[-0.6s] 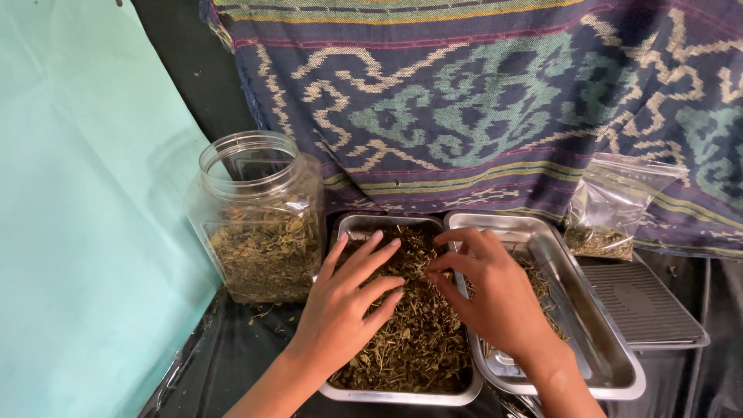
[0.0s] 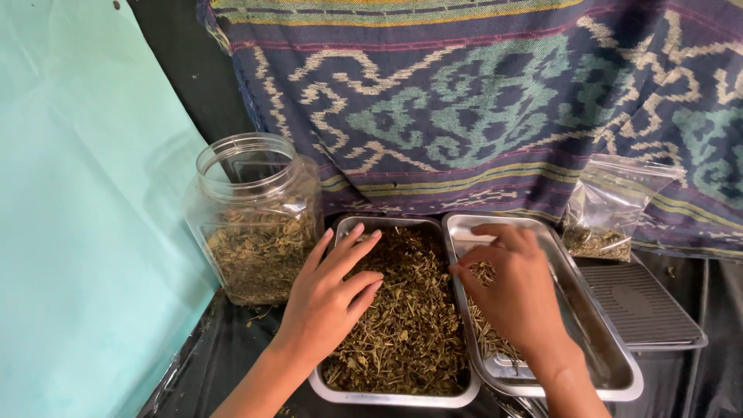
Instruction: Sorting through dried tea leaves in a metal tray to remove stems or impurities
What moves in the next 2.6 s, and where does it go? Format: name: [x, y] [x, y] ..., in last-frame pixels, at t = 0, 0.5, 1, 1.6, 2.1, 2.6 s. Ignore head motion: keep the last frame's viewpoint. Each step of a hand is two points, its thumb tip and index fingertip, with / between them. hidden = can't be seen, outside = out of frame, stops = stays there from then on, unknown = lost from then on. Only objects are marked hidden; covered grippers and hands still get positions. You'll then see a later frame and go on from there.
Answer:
dried tea stem: hidden [410, 295] [460, 263] hidden hidden hidden
left hand: [379, 285]/[383, 279] [381, 287]/[383, 284] [375, 281]/[370, 283] [373, 281]/[372, 278] [393, 296]/[387, 286] [392, 295]/[392, 288]
right hand: [454, 269]/[460, 265] [415, 297]/[411, 298] [462, 266]/[470, 262] [386, 330]/[381, 316] [401, 306]/[400, 294] [407, 300]/[407, 295]

